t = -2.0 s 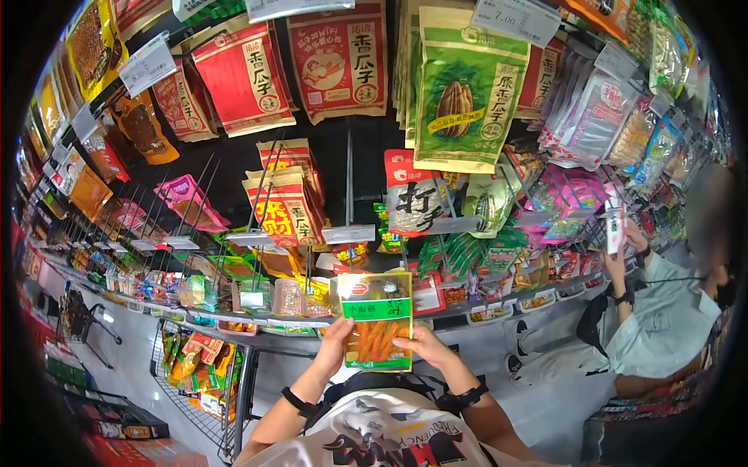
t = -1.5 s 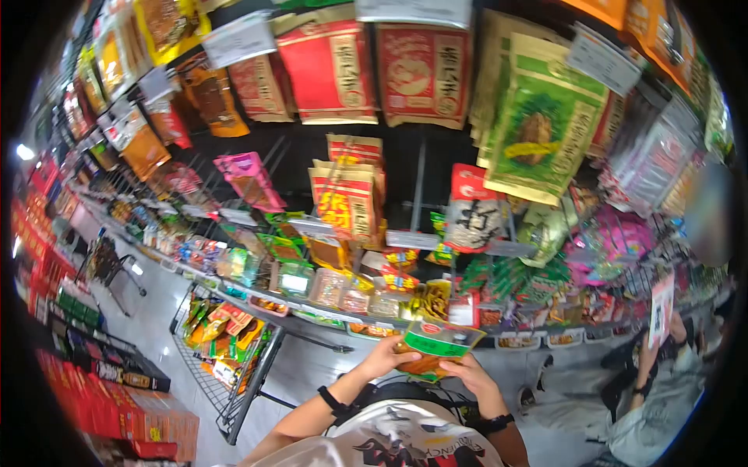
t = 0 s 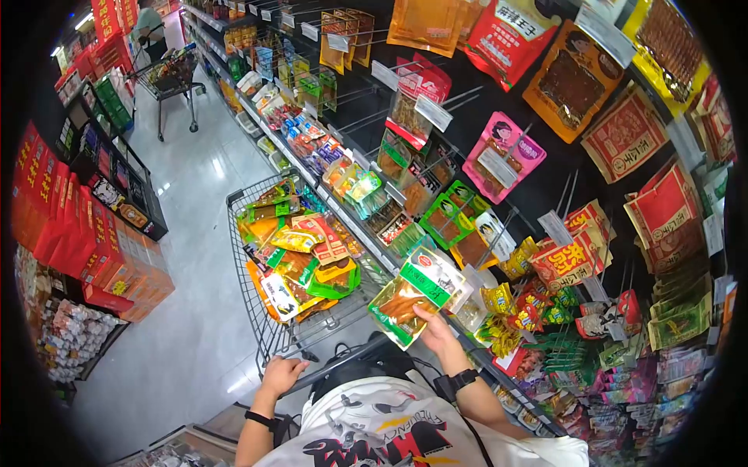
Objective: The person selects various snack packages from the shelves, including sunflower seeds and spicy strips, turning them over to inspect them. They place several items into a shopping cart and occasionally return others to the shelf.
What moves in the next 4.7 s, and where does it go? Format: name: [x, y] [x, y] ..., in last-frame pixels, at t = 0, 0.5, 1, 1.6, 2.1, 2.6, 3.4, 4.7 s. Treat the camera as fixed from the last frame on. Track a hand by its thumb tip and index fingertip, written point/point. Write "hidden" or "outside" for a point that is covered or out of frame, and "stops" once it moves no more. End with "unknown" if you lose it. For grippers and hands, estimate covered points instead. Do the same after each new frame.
green and clear snack pouch: [415, 297] [381, 276] [336, 247] [272, 209] [292, 198] [317, 201] [354, 192] [357, 185]
metal shopping cart: [304, 274] [274, 254] [241, 237] [203, 206] [196, 202] [199, 196] stops
left hand: [306, 364]/[299, 371] [274, 343]/[270, 349] [245, 317]/[245, 331] [204, 259]/[201, 269] [202, 246]/[193, 240] [291, 160]/[299, 156] [352, 168]/[349, 171] [355, 161]/[355, 161]
right hand: [415, 307]/[411, 299] [377, 283]/[374, 277] [327, 244]/[331, 240] [263, 201]/[267, 200] [283, 191]/[286, 190] [307, 191]/[317, 187] [366, 182]/[370, 181] [369, 176]/[379, 180]

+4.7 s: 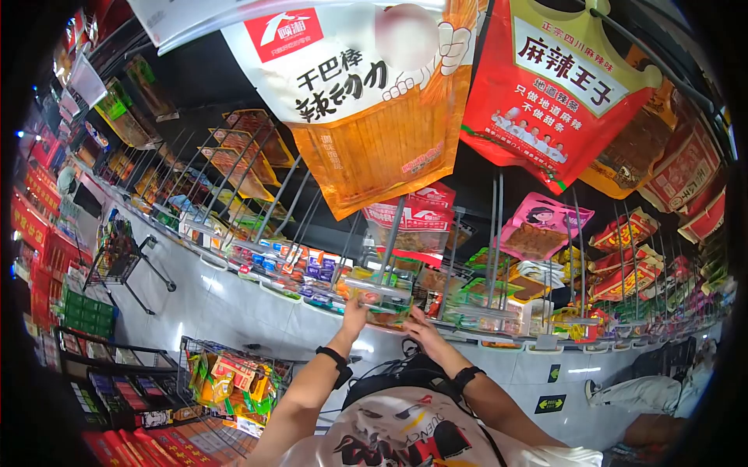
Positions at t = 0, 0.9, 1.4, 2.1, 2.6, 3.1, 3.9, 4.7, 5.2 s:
small yellow snack bag: [221, 392] [221, 392] [217, 391] [204, 373] [323, 385] [561, 423] [549, 433] [567, 391] [586, 366]
left hand: [372, 301]/[371, 300] [226, 383]/[234, 377] [224, 395]/[233, 392] [210, 382]/[213, 380] [323, 414]/[309, 405] [535, 449]/[542, 438] [554, 419]/[557, 414] [570, 388]/[565, 384] [585, 360]/[580, 359]
right hand: [405, 322]/[411, 307] [346, 348]/[343, 346] [350, 366]/[350, 362] [406, 384]/[403, 380] [457, 401]/[444, 390] [570, 432]/[554, 407] [555, 425]/[536, 415] [574, 392]/[571, 384] [592, 367]/[589, 359]

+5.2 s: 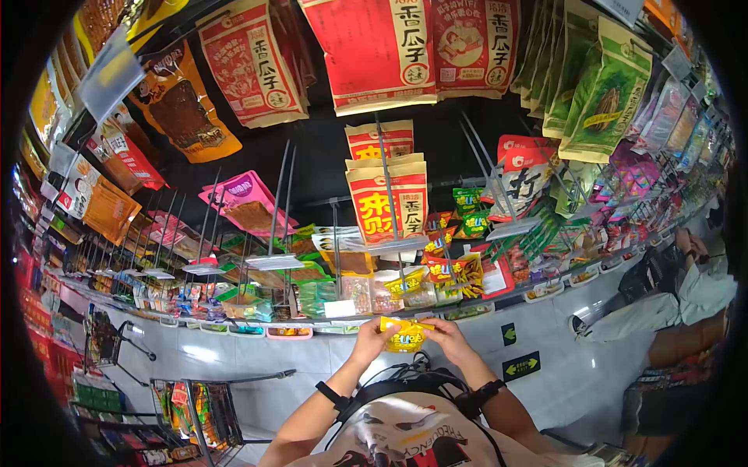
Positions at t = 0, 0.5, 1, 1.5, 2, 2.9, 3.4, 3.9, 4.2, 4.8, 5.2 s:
small yellow snack bag: [403, 335] [410, 317] [405, 303] [403, 296] [403, 293] [393, 269] stops
left hand: [399, 327]/[397, 326] [400, 312]/[398, 312] [394, 298]/[395, 300] [390, 291]/[392, 292] [392, 288]/[393, 290] [376, 336]/[378, 335] [346, 373]/[349, 371] [264, 374]/[267, 371] [178, 401]/[175, 403] [201, 407]/[202, 413] [221, 411]/[219, 410]
right hand: [424, 334]/[418, 324] [421, 307]/[417, 307] [421, 291]/[420, 288] [416, 284]/[416, 282] [418, 280]/[417, 278] [419, 275]/[407, 274] [415, 264]/[403, 260] [424, 327]/[419, 328] [385, 345]/[385, 346] [364, 343]/[362, 345] [369, 349]/[367, 351]

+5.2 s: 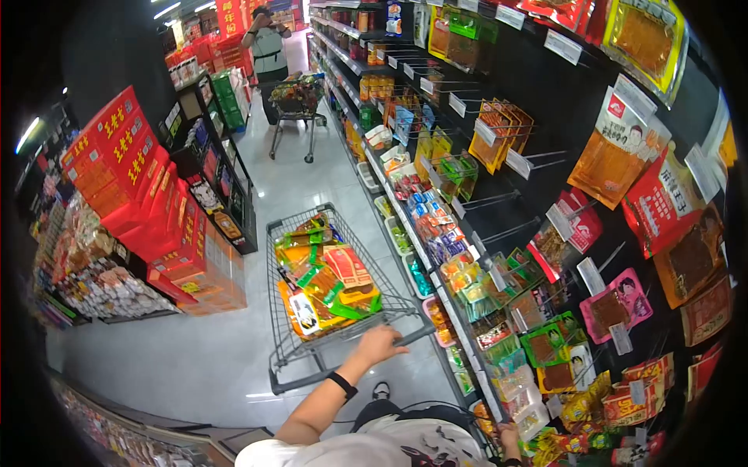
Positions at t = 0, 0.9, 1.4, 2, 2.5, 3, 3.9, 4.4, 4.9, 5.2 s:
metal shopping cart: [331, 288] [359, 307] stops
red and tan sunflower seed bag: [347, 266] [367, 279] [394, 294] [582, 434] [576, 465] outside outside [606, 455] [620, 447] [621, 443]
left hand: [405, 348]/[396, 339] [358, 295]/[360, 285] [366, 286]/[371, 281] [589, 428]/[581, 438] unknown
right hand: [498, 428]/[495, 427] outside outside outside unknown

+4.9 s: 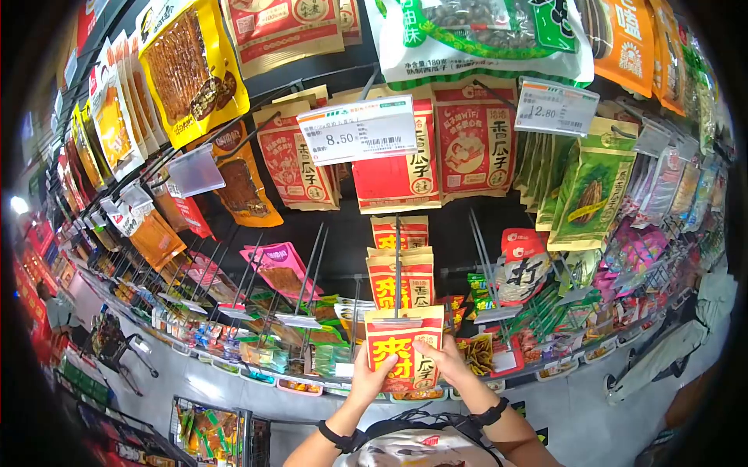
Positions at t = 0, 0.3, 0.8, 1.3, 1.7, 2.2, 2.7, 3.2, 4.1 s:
red and tan sunflower seed bag: [404, 349] [399, 345] [400, 335] [401, 314] stops
green and clear snack pouch: hidden hidden hidden hidden hidden [221, 442] [221, 442] [221, 442] [199, 420]
left hand: [395, 356]/[385, 339] [391, 352]/[381, 334] [390, 337]/[383, 321] [389, 320]/[375, 302] [350, 363]/[344, 345] [198, 418]/[201, 416] [218, 453]/[222, 455] [216, 450]/[222, 450] [205, 430]/[205, 428]
right hand: [416, 344]/[413, 333] [412, 341]/[409, 330] [412, 329]/[409, 321] [410, 307]/[407, 303] [437, 326]/[441, 313] [429, 356]/[430, 354] [435, 391]/[436, 384] [421, 432]/[420, 429] [420, 445]/[422, 442]

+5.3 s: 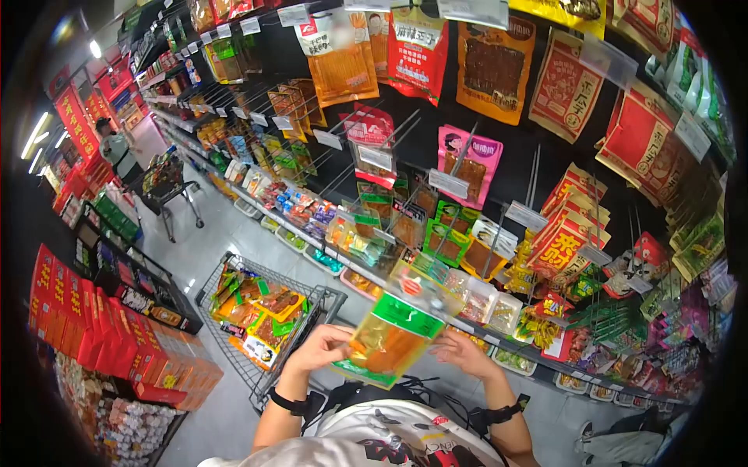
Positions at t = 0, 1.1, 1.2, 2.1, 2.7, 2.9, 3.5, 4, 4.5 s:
green and clear snack pouch: [395, 327] [344, 260] [345, 260] [347, 253] [353, 240] [354, 239] [357, 236] [361, 230] [361, 230]
left hand: [349, 353]/[360, 345] [312, 263]/[318, 256] [315, 270]/[317, 260] [335, 228]/[339, 231] [340, 217]/[342, 219] [341, 214]/[343, 217] [344, 210]/[346, 214] [334, 221]/[336, 221] [226, 286]/[231, 286]
right hand: [441, 357]/[435, 338] [339, 258]/[342, 263] [339, 256]/[341, 261] [355, 243]/[357, 249] [361, 232]/[364, 238] [363, 227]/[364, 234] [366, 222]/[370, 233] [369, 257]/[370, 259] [411, 325]/[412, 327]

